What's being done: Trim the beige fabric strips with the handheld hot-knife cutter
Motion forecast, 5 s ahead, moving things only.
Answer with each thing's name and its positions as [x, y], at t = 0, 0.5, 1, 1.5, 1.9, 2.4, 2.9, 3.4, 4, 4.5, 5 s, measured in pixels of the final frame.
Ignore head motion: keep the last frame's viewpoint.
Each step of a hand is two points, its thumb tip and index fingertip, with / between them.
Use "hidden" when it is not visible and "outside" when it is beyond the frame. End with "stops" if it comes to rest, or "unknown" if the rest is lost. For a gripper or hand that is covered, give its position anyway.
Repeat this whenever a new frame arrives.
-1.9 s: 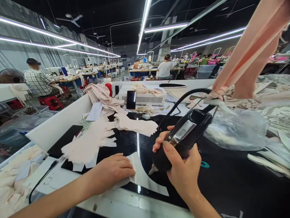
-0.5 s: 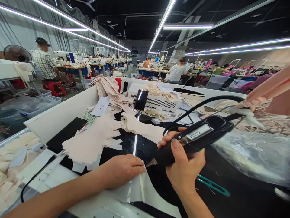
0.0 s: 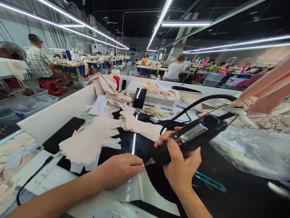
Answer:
black handheld hot-knife cutter: [189, 138] [194, 144] [205, 150] [200, 153] [210, 157] [240, 172] [246, 187] [214, 169] [203, 160] [227, 156] [262, 150]
beige fabric piece: [143, 188] [143, 187] [144, 192] [145, 191] [145, 190] [147, 192] [132, 174] [131, 173] [129, 171] [106, 171] [144, 160]
left hand: [137, 169]/[144, 170] [135, 169]/[142, 172] [138, 177]/[144, 180] [137, 182]/[146, 183] [136, 183]/[144, 185] [136, 180]/[147, 183] [146, 197]/[150, 201] [146, 197]/[152, 198] [147, 197]/[152, 199] [150, 178]/[146, 175] [150, 129]/[151, 130]
right hand: [166, 135]/[175, 132] [169, 141]/[179, 137] [179, 147]/[188, 141] [174, 151]/[185, 145] [181, 154]/[191, 148] [204, 167]/[213, 157] [210, 182]/[224, 171] [186, 164]/[199, 158] [180, 157]/[190, 150] unknown

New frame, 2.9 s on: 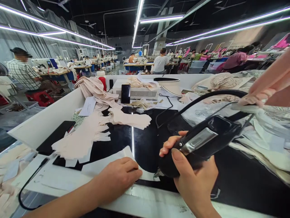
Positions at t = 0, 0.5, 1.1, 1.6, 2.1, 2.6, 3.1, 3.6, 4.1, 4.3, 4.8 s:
black handheld hot-knife cutter: [198, 144] [178, 137] [171, 132] [183, 124] [199, 114] stops
beige fabric piece: [121, 159] [121, 158] [120, 156] [102, 163] [130, 144] [130, 115] [129, 119] stops
beige fabric piece: hidden hidden hidden hidden hidden hidden hidden [91, 136] [100, 143] [112, 146] [121, 162]
left hand: [136, 175]/[140, 177] [136, 175]/[142, 174] [137, 174]/[141, 175] [141, 161]/[137, 159] [135, 118]/[136, 120] [125, 105]/[122, 104] [117, 113]/[115, 111] [98, 120]/[96, 117] [107, 131]/[107, 135] [112, 136]/[106, 143] [125, 158]/[126, 160]
right hand: [169, 144]/[179, 134] [154, 137]/[163, 130] [150, 132]/[159, 126] unknown

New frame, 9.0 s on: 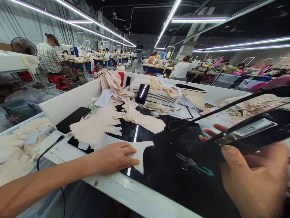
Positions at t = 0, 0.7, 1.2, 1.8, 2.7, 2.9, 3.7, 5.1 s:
black handheld hot-knife cutter: hidden [225, 160] [205, 153] [205, 153] [206, 153] [205, 153] [206, 152] [203, 149]
beige fabric piece: [134, 151] [132, 150] [130, 149] [130, 149] [131, 148] [130, 148] [130, 148] [127, 149]
left hand: [132, 164]/[138, 163] [142, 174]/[136, 177] [140, 172]/[141, 177] [145, 169]/[144, 171] [139, 165]/[143, 170] [141, 174]/[143, 171] [141, 178]/[139, 170] [137, 175]/[139, 169]

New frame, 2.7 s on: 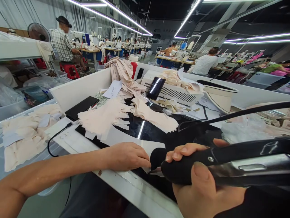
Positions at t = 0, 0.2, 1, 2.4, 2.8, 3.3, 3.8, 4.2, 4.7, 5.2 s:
black handheld hot-knife cutter: [233, 165] [232, 164] [232, 163] [240, 160] [229, 158] [223, 155] [251, 175] [264, 154] [236, 144] [229, 142]
beige fabric piece: [137, 144] [136, 144] [136, 144] [133, 144] [133, 144] [133, 144] [138, 152] [133, 169] [128, 167] [128, 167]
left hand: [144, 162]/[148, 167] [145, 171]/[148, 168] [146, 175]/[144, 167] [142, 171]/[144, 166] [143, 171]/[145, 166] [144, 171]/[146, 166] [138, 175]/[142, 173] [146, 171]/[149, 171] [158, 165]/[161, 164] [155, 163]/[159, 161]
right hand: [189, 153]/[214, 140] [188, 151]/[214, 140] [193, 152]/[217, 141] [192, 149]/[214, 140] [184, 147]/[207, 141] [181, 146]/[201, 141] [192, 163]/[218, 152] [216, 139]/[231, 145] [199, 136]/[212, 140] [197, 136]/[208, 138]

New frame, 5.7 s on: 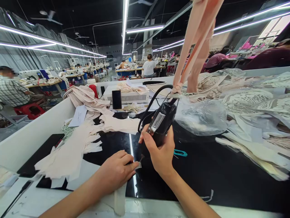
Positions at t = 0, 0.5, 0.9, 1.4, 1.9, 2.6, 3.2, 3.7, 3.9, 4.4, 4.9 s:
black handheld hot-knife cutter: [159, 125] [162, 129] [163, 131] [166, 131] [155, 128] [162, 126] [158, 133] [167, 131] [165, 132] [176, 141] [178, 147]
beige fabric piece: [113, 191] [113, 192] [115, 192] [121, 188] [122, 189] [123, 189] [123, 189] [123, 189] [122, 190] [109, 170] [107, 166]
left hand: [135, 169]/[138, 165] [136, 169]/[139, 164] [132, 170]/[137, 169] [130, 171]/[133, 170] [131, 169]/[135, 170] [131, 169]/[134, 170] [131, 169]/[135, 169] [131, 170]/[134, 170] [127, 169]/[134, 167] [120, 176]/[127, 180] [137, 194]/[132, 177]
right hand: [142, 130]/[151, 125] [144, 133]/[152, 132] [145, 134]/[153, 134] [146, 133]/[157, 131] [138, 131]/[146, 129] [145, 129]/[154, 121] [141, 135]/[151, 126] [147, 134]/[158, 125] [147, 134]/[157, 126] [148, 144]/[163, 134] [148, 150]/[163, 138]

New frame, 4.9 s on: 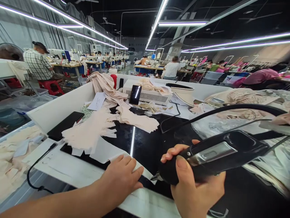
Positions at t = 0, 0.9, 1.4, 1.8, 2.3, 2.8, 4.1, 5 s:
black handheld hot-knife cutter: [213, 157] [181, 133] [181, 136] [177, 130] [180, 132] [178, 126] [194, 144] [196, 144]
beige fabric piece: [116, 153] [117, 155] [119, 154] [120, 153] [121, 154] [130, 162] [126, 157] [128, 153]
left hand: [140, 185]/[139, 170] [144, 197]/[141, 169] [137, 191]/[139, 170] [136, 195]/[138, 171] [137, 196]/[139, 171] [121, 167]/[130, 168] [139, 177]/[138, 184] [138, 172]/[142, 170]
right hand: [174, 151]/[192, 144] [157, 131]/[169, 129] [155, 135]/[169, 129] [154, 129]/[166, 124] [155, 130]/[169, 125] [159, 125]/[170, 125] [169, 142]/[181, 135] [168, 143]/[180, 134]

